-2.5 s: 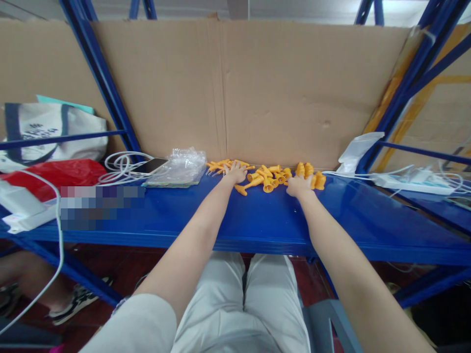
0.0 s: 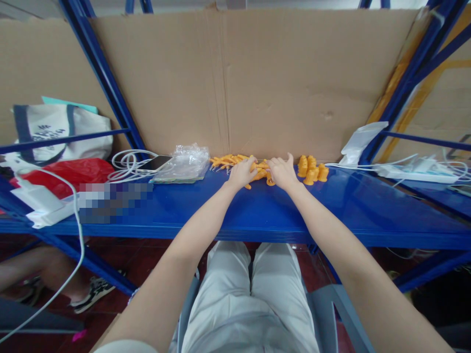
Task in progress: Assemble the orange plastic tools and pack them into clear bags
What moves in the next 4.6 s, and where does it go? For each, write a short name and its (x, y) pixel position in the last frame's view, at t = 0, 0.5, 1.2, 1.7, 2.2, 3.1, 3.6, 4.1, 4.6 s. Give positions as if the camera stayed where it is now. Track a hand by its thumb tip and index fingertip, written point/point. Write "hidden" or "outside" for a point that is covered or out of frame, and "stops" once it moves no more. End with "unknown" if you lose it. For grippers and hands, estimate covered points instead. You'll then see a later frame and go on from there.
orange T-handle corkscrew: (254, 166) (252, 165) (253, 166) (253, 164) (251, 174) (250, 174) (249, 171) (239, 159) (234, 161)
orange flared plastic sleeve: (268, 166) (267, 165) (267, 166) (268, 166) (266, 170) (263, 168) (287, 159) (301, 173) (302, 174)
left hand: (254, 169)/(256, 162) (254, 169)/(255, 165) (253, 170)/(257, 162) (255, 169)/(256, 163) (260, 173)/(255, 175) (258, 171)/(252, 175) (253, 168)/(250, 172) (243, 162)/(247, 163) (244, 162)/(245, 161)
right hand: (267, 168)/(265, 164) (268, 167)/(264, 166) (267, 170)/(263, 165) (269, 164)/(266, 165) (270, 164)/(264, 163) (266, 169)/(261, 164) (285, 160)/(284, 157) (298, 169)/(299, 169) (301, 171)/(299, 168)

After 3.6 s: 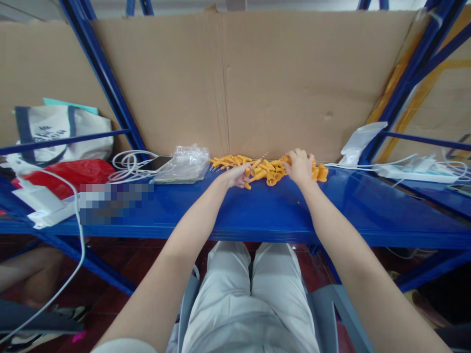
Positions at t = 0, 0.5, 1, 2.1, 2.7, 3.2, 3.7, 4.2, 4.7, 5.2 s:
orange T-handle corkscrew: (249, 172) (239, 159) (234, 161) (240, 151) (243, 155) stops
orange flared plastic sleeve: (287, 160) (301, 174) stops
orange flared plastic sleeve: hidden hidden hidden hidden hidden hidden hidden (256, 153) (258, 147) (267, 164)
left hand: (253, 168)/(250, 172) (243, 162)/(247, 163) (245, 163)/(245, 162) (241, 164)/(244, 154) (246, 164)/(245, 157) (245, 164)/(246, 162) (260, 172)/(259, 169) (259, 154)/(258, 151) (261, 150)/(260, 143) (261, 167)/(267, 159)
right hand: (285, 160)/(284, 158) (298, 169)/(299, 169) (301, 171)/(299, 168) (280, 172)/(276, 168) (280, 172)/(276, 169) (281, 173)/(277, 171) (280, 173)/(277, 172) (280, 173)/(276, 172) (269, 156)/(265, 153) (255, 162)/(261, 163)

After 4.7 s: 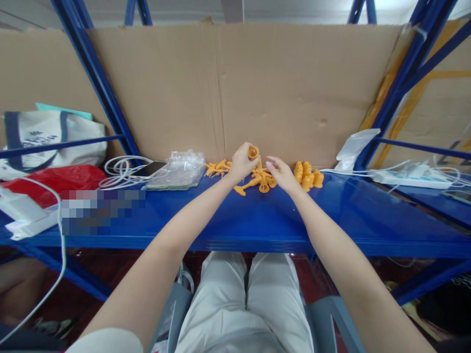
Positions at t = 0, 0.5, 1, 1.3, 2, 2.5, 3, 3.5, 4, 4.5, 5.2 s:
orange T-handle corkscrew: hidden hidden (247, 172) (245, 173) (248, 178) (248, 178) (249, 175) (248, 177) (247, 178) (239, 166) (241, 166)
orange flared plastic sleeve: (253, 153) (262, 170) (261, 169) (259, 173) (259, 177) (258, 175) (258, 174) (258, 174) (260, 176) (293, 180) (295, 184)
left hand: (256, 156)/(255, 150) (256, 174)/(262, 165) (250, 172)/(254, 171) (247, 175)/(252, 174) (250, 178)/(253, 179) (250, 178)/(250, 180) (252, 175)/(253, 176) (252, 177)/(251, 178) (251, 178)/(249, 179) (241, 170)/(242, 170) (239, 166)/(242, 165)
right hand: (263, 162)/(260, 159) (249, 168)/(255, 170) (263, 164)/(261, 169) (259, 173)/(260, 172) (255, 177)/(252, 176) (257, 176)/(253, 174) (257, 171)/(253, 170) (257, 174)/(254, 173) (260, 177)/(257, 174) (288, 174)/(290, 173) (295, 180)/(294, 176)

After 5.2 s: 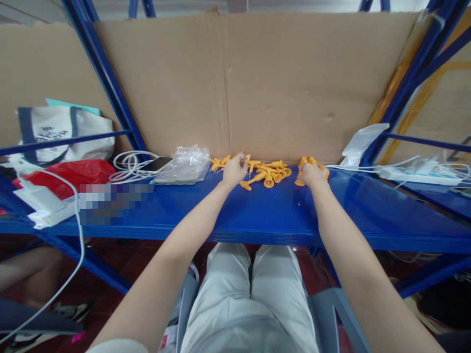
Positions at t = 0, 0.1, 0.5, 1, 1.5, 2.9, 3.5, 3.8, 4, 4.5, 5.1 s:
orange T-handle corkscrew: (246, 185) (246, 185) (246, 185) (246, 185) (246, 185) (251, 169) (253, 169) (251, 173) (250, 175) (253, 175) (249, 168)
orange flared plastic sleeve: (259, 176) (259, 176) (259, 176) (259, 176) (259, 176) (267, 165) (266, 167) (263, 170) (264, 172) (268, 174) (294, 160)
left hand: (244, 161)/(247, 160) (246, 158)/(248, 159) (247, 162)/(250, 158) (248, 170)/(248, 165) (253, 173)/(251, 177) (255, 168)/(259, 168) (257, 170)/(259, 172) (256, 175)/(255, 179) (254, 177)/(255, 181) (256, 176)/(258, 179) (250, 169)/(252, 168)
right hand: (300, 175)/(299, 171) (299, 176)/(298, 172) (295, 171)/(295, 167) (275, 175)/(274, 174) (267, 181)/(265, 180) (269, 162)/(271, 164) (269, 167)/(271, 163) (267, 171)/(267, 166) (267, 174)/(265, 168) (267, 178)/(263, 173) (287, 160)/(289, 157)

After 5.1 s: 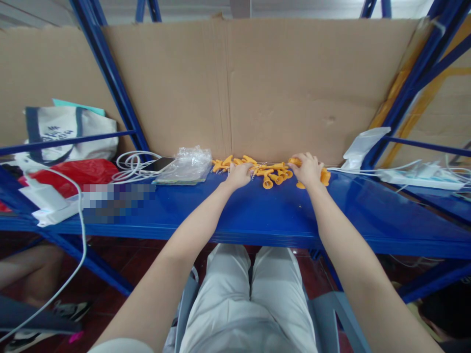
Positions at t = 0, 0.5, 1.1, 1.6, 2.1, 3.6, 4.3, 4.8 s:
orange T-handle corkscrew: (250, 170) (250, 169) (247, 161) (247, 153) (245, 158) (245, 158) hidden hidden
orange flared plastic sleeve: (295, 162) (331, 163) (325, 181) hidden hidden hidden hidden hidden
left hand: (251, 170)/(254, 170) (250, 169)/(251, 170) (243, 166)/(246, 163) (248, 159)/(248, 159) (250, 167)/(247, 161) (263, 176)/(271, 176) (261, 172)/(266, 171) (259, 180)/(259, 184)
right hand: (289, 161)/(290, 159) (325, 162)/(327, 160) (321, 171)/(327, 172) (313, 160)/(313, 156) (302, 162)/(301, 157) (292, 165)/(289, 162) (269, 175)/(267, 171) (268, 172)/(263, 170)

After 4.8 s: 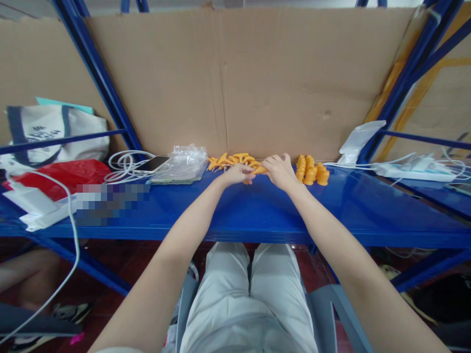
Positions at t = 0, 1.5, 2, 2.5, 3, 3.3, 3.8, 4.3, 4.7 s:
orange T-handle corkscrew: (249, 172) (234, 165) (235, 167) (238, 161) (243, 151) (240, 155) hidden hidden hidden
orange flared plastic sleeve: (261, 170) (295, 161) (293, 176) (294, 176) stops
orange corkscrew with sleeve: hidden hidden hidden hidden (273, 175) (271, 173) (268, 166) (263, 164) (259, 169)
left hand: (256, 177)/(255, 181) (239, 161)/(237, 158) (239, 163)/(239, 159) (239, 160)/(239, 160) (248, 161)/(248, 155) (248, 167)/(245, 160) (248, 167)/(248, 156) (252, 166)/(257, 164) (253, 172)/(257, 171)
right hand: (264, 169)/(259, 167) (293, 161)/(292, 154) (292, 174)/(292, 170) (292, 173)/(294, 167) (281, 169)/(284, 164) (270, 179)/(273, 174) (273, 170)/(269, 164) (266, 167)/(261, 160) (261, 171)/(258, 167)

